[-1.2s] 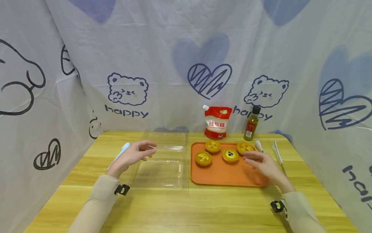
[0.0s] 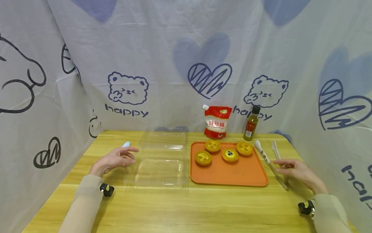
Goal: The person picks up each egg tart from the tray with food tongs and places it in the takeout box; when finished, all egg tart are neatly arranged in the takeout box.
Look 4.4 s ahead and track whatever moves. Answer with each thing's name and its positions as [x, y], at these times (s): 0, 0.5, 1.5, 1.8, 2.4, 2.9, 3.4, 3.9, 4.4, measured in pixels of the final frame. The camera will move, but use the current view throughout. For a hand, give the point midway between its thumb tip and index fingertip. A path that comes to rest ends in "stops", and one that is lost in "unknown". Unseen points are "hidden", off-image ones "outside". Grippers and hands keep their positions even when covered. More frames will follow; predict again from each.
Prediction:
white food tongs: [274, 164] [274, 163] [270, 153] [266, 151] [265, 153] [261, 157] [262, 159] [263, 158] [260, 154]
right hand: [269, 163] [270, 166] [268, 158] [267, 155] [266, 157] [263, 158] [264, 161] [265, 159] [263, 155]

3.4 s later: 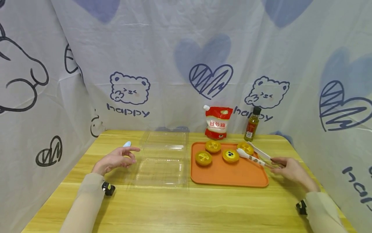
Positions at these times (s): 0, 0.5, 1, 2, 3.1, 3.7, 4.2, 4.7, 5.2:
white food tongs: [262, 160] [264, 158] [261, 154] [240, 151] [212, 153] [198, 157] [187, 161] [183, 159] [178, 159]
egg tart with yellow fruit pieces: [245, 149] [246, 148] [242, 143] [222, 140] [194, 145] [179, 151] [167, 156] [162, 155] [157, 156]
right hand: [264, 161] [266, 160] [263, 156] [245, 154] [218, 156] [205, 158] [195, 161] [190, 159] [183, 158]

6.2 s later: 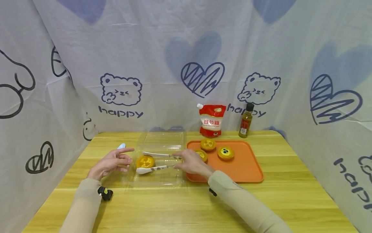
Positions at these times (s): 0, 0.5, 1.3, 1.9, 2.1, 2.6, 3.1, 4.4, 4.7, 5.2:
white food tongs: [164, 162] [165, 161] [165, 160] [165, 162] [167, 160] [176, 157] [194, 153] [231, 153] [239, 154] [247, 155]
right hand: [172, 159] [172, 158] [172, 158] [172, 159] [174, 157] [183, 156] [199, 154] [235, 154] [241, 155] [249, 155]

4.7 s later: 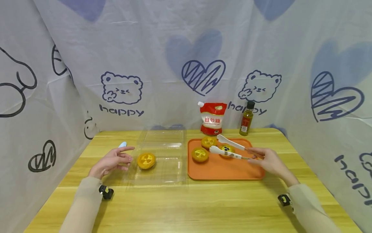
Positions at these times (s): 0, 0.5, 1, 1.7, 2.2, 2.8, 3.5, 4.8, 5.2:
white food tongs: [240, 152] [248, 153] [249, 154] [249, 155] [247, 154] [241, 152] [226, 152] [190, 160] [182, 165]
egg tart with blueberries: [227, 150] [227, 150] [227, 150] [227, 150] [224, 149] [217, 147] [200, 149] [165, 163] [158, 170]
right hand: [242, 152] [250, 153] [251, 155] [252, 156] [251, 155] [246, 152] [230, 151] [196, 158] [189, 162]

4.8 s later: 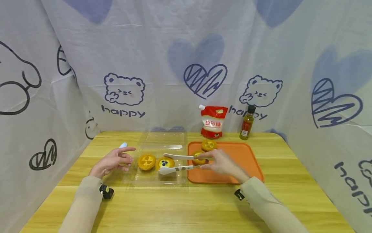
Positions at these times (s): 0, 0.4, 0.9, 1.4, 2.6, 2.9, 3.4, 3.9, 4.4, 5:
white food tongs: [189, 162] [182, 167] [177, 170] [179, 168] [177, 168] [178, 168] [183, 165] [192, 164] [203, 160] [216, 157]
egg tart with blueberries: [165, 165] [158, 171] [153, 175] [154, 174] [148, 177] stops
right hand: [196, 161] [189, 164] [184, 166] [185, 164] [184, 164] [185, 164] [190, 163] [197, 161] [209, 159] [220, 156]

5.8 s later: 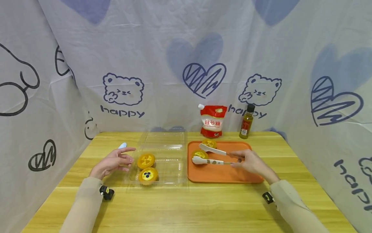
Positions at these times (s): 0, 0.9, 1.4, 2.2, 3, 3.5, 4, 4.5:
white food tongs: [223, 157] [223, 158] [220, 153] [204, 152] [192, 155] [186, 157] stops
egg tart with yellow fruit pieces: [200, 157] [199, 156] [196, 148] [179, 148] [168, 155] [164, 160] stops
right hand: [226, 157] [226, 158] [223, 154] [208, 152] [197, 153] [191, 155] stops

